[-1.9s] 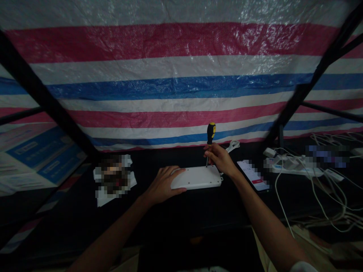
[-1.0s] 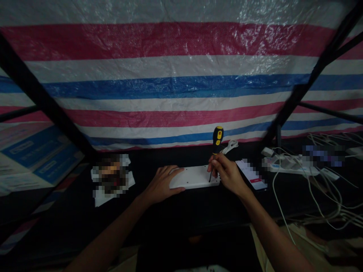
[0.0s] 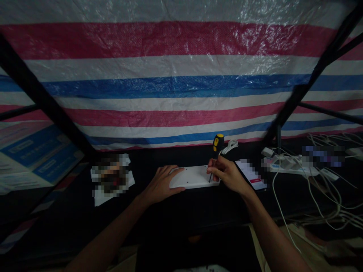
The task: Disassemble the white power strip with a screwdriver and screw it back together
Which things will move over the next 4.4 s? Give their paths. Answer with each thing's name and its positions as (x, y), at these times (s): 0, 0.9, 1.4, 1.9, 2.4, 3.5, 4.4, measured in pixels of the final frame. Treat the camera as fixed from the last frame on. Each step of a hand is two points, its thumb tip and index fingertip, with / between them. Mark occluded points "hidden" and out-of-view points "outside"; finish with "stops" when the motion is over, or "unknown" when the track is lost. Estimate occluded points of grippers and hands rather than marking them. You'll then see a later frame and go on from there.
black and yellow screwdriver: (216, 153) (188, 138) (186, 142) (189, 142) (190, 142) (190, 154) (191, 154)
left hand: (183, 189)/(184, 169) (184, 190)/(183, 170) (184, 189)/(183, 170) (184, 189)/(183, 170) (185, 190)/(184, 171) (185, 191)/(184, 171) (176, 192)/(176, 168)
right hand: (207, 169)/(210, 167) (187, 148)/(186, 152) (186, 152)/(184, 155) (182, 155)/(186, 153) (187, 153)/(188, 155) (181, 172)/(186, 166) (186, 169)/(188, 171)

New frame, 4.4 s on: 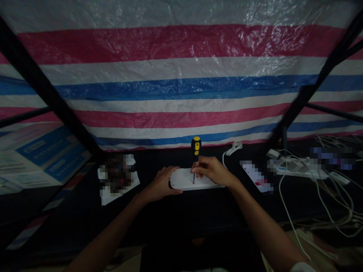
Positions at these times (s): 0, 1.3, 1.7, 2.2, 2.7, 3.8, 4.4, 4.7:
black and yellow screwdriver: (196, 155) (182, 142) (177, 144) (177, 144) (176, 144) (177, 144) (181, 145) (185, 148)
right hand: (192, 170)/(193, 172) (179, 152)/(178, 157) (177, 154)/(174, 157) (171, 157)/(178, 154) (176, 153)/(173, 155) (178, 153)/(176, 155) (180, 154)/(178, 156) (183, 160)/(179, 161)

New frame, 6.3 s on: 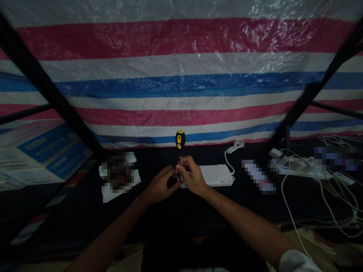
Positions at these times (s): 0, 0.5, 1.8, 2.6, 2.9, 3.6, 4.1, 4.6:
black and yellow screwdriver: (180, 150) (180, 150) (176, 151) (179, 153) (172, 156) (172, 155) (180, 153) (189, 162)
left hand: (179, 182)/(179, 176) (183, 187)/(181, 172) (182, 186)/(178, 177) (182, 187)/(177, 178) (181, 186)/(180, 174) (183, 187)/(179, 177) (183, 189)/(182, 171) (183, 191)/(182, 171)
right hand: (177, 166)/(179, 166) (181, 166)/(176, 166) (178, 166)/(177, 167) (179, 166)/(176, 170) (177, 169)/(175, 173) (175, 170)/(175, 173) (193, 156)/(192, 158) (202, 158)/(201, 157)

